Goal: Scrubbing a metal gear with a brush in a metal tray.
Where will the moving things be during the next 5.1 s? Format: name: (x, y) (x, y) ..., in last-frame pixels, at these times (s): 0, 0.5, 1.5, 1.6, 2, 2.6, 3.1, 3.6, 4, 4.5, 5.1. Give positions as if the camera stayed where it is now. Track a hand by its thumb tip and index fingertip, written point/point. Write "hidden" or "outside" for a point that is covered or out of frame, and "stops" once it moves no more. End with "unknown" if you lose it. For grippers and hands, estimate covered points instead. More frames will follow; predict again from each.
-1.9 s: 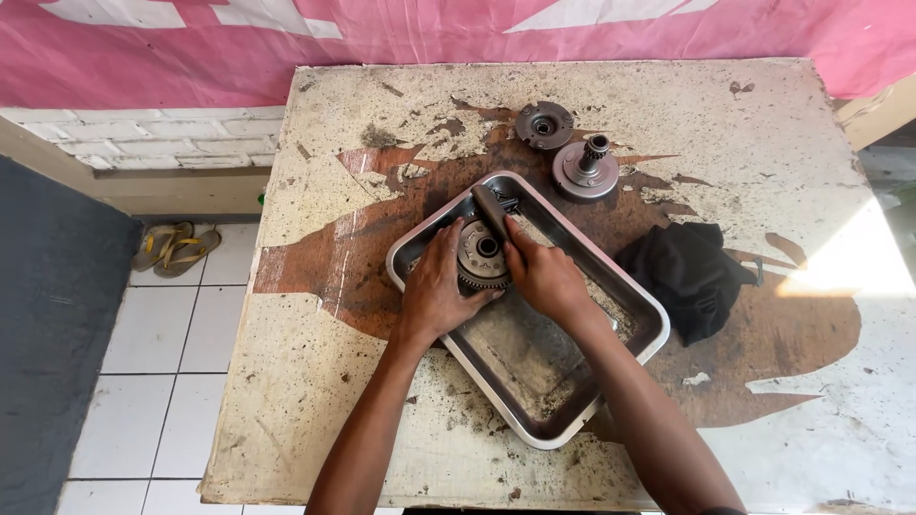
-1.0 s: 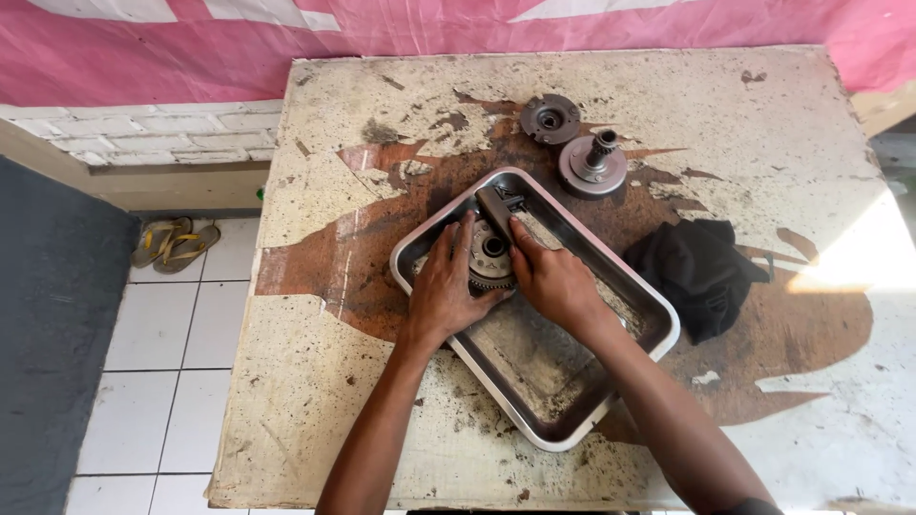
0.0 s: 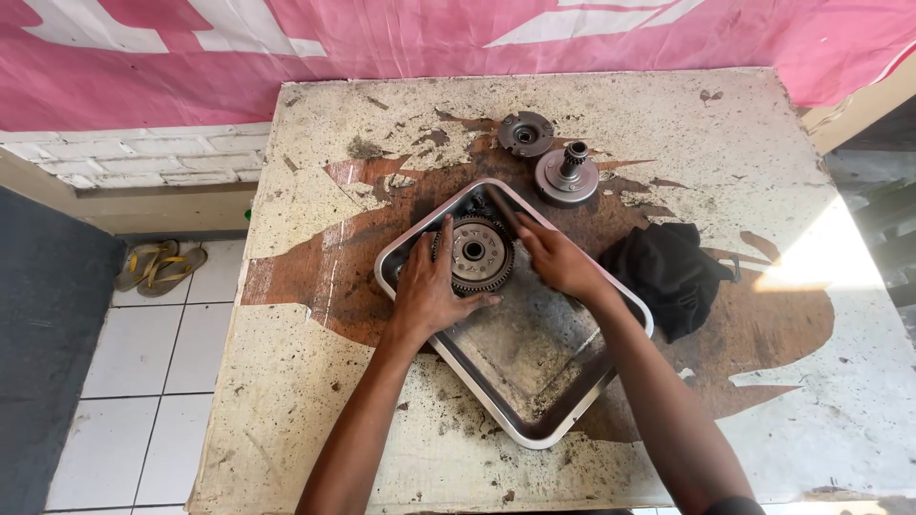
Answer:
wooden-handled scrub brush: (511, 216) (504, 256) (492, 251) (488, 239) (521, 230) (497, 250) (496, 248) (499, 266) (487, 222) (507, 283) (488, 241)
right hand: (523, 240)/(512, 221) (512, 302)/(508, 266) (508, 296)/(504, 265) (501, 275)/(498, 248) (544, 254)/(534, 238) (506, 289)/(503, 255) (506, 282)/(501, 251) (514, 306)/(511, 273) (494, 258)/(493, 230) (521, 329)/(518, 290) (496, 284)/(492, 249)

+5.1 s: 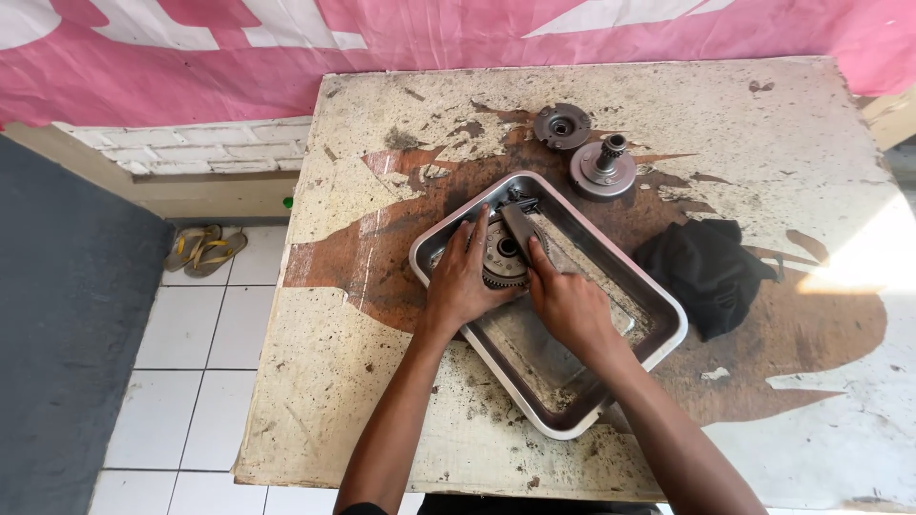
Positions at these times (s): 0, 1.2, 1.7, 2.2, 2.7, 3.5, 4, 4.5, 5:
wooden-handled scrub brush: (522, 233) (541, 277) (515, 230) (533, 286) (501, 233) (530, 254) (528, 240) (528, 246) (559, 226)
right hand: (529, 276)/(526, 241) (559, 324)/(552, 291) (524, 270)/(520, 239) (547, 339)/(542, 298) (514, 274)/(512, 239) (547, 297)/(542, 264) (535, 280)/(530, 247) (540, 285)/(537, 255) (571, 272)/(569, 236)

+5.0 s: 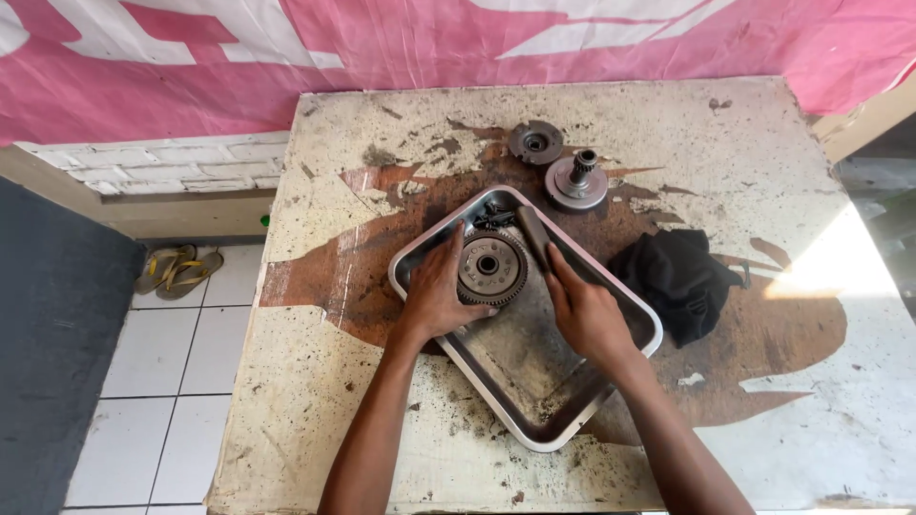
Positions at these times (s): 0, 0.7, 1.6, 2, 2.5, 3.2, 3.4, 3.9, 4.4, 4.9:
wooden-handled scrub brush: (538, 239) (509, 260) (508, 261) (511, 232) (509, 278) (520, 299) (511, 277) (515, 244) (514, 288) (507, 263)
right hand: (551, 284)/(548, 249) (512, 298)/(514, 266) (513, 300)/(512, 267) (520, 270)/(520, 233) (518, 315)/(517, 280) (528, 341)/(527, 302) (516, 316)/(515, 281) (520, 284)/(522, 244) (528, 324)/(529, 292) (511, 301)/(508, 269)

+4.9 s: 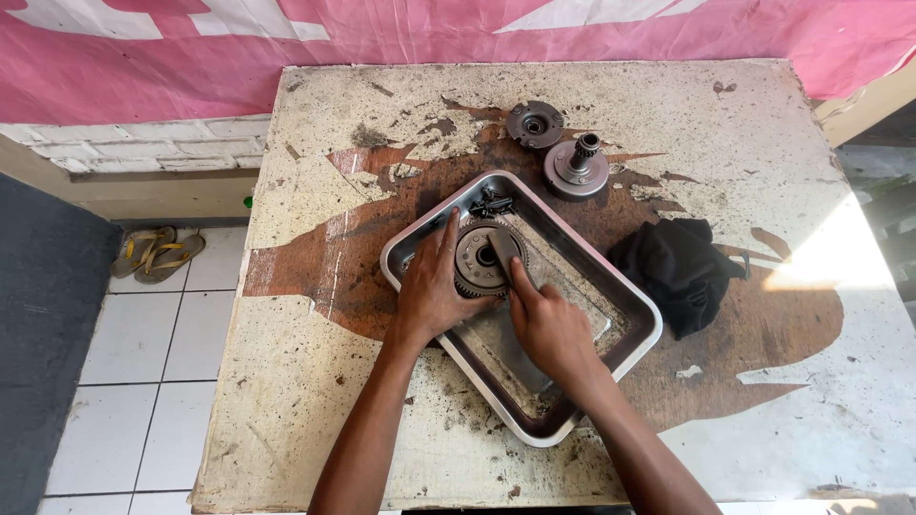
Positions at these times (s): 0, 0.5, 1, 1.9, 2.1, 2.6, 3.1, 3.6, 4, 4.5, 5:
wooden-handled scrub brush: (507, 256) (504, 255) (560, 246) (511, 288) (514, 288) (510, 228) (530, 301) (496, 239) (512, 308) (500, 243) (518, 293)
left hand: (495, 300)/(454, 208) (496, 296)/(456, 208) (498, 305)/(457, 211) (493, 299)/(450, 207) (494, 301)/(449, 206) (489, 297)/(453, 208) (482, 313)/(457, 211) (497, 308)/(458, 209) (492, 309)/(452, 208) (485, 304)/(458, 210) (500, 307)/(451, 209)
right hand: (511, 295)/(508, 262) (510, 286)/(505, 259) (560, 290)/(567, 246) (522, 340)/(515, 300) (525, 337)/(521, 296) (512, 267)/(511, 236) (545, 348)/(552, 304) (496, 283)/(499, 250) (524, 357)/(528, 320) (500, 283)/(502, 252) (533, 337)/(542, 297)

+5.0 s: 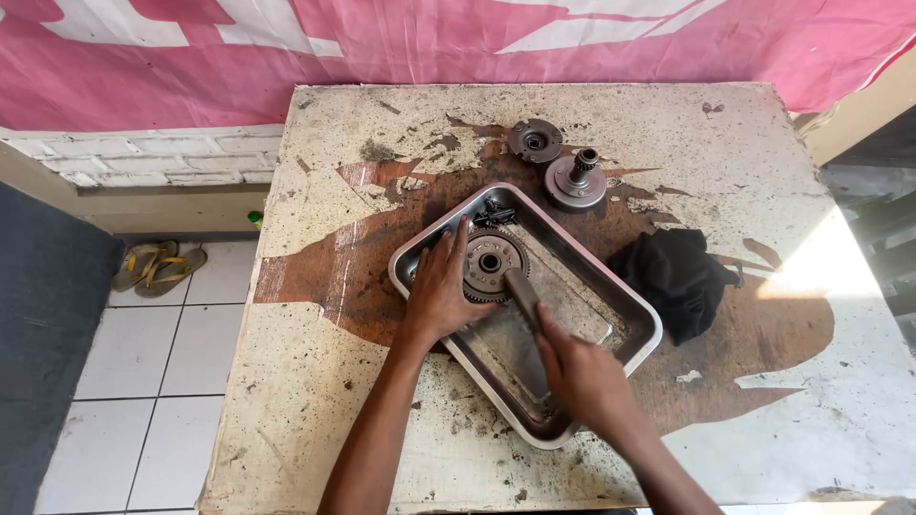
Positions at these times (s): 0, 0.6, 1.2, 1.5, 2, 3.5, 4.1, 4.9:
wooden-handled scrub brush: (525, 298) (505, 250) (502, 244) (540, 246) (514, 268) (551, 297) (505, 247) (503, 237)
right hand: (540, 340)/(548, 302) (509, 289)/(508, 258) (508, 280)/(508, 251) (548, 281)/(545, 251) (527, 306)/(526, 275) (568, 345)/(566, 301) (506, 290)/(507, 256) (512, 277)/(513, 242)

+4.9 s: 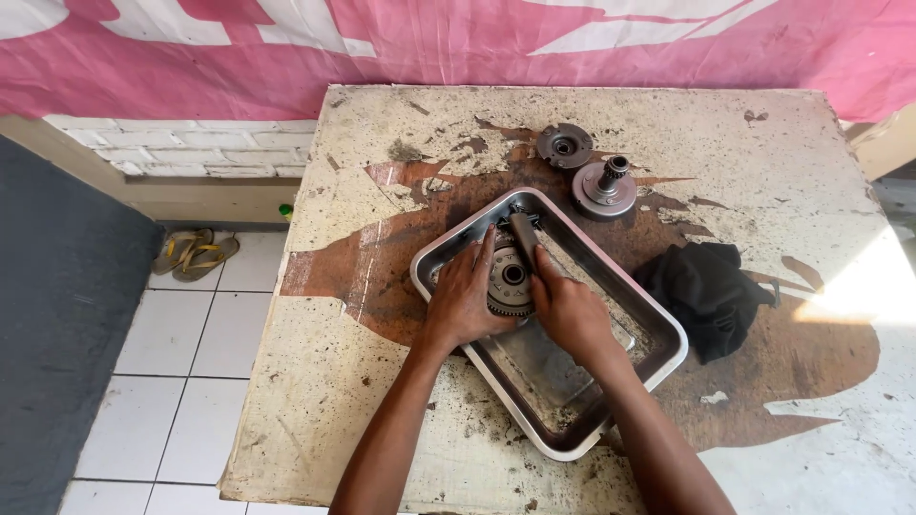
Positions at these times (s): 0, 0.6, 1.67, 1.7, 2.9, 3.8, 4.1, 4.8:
wooden-handled scrub brush: (527, 243) (544, 302) (520, 259) (519, 256) (530, 278) (555, 268) (538, 308) (536, 314)
right hand: (534, 284)/(536, 248) (552, 347)/(556, 309) (521, 299)/(525, 269) (519, 290)/(523, 261) (525, 324)/(530, 285) (564, 315)/(565, 277) (539, 357)/(549, 315) (543, 365)/(546, 324)

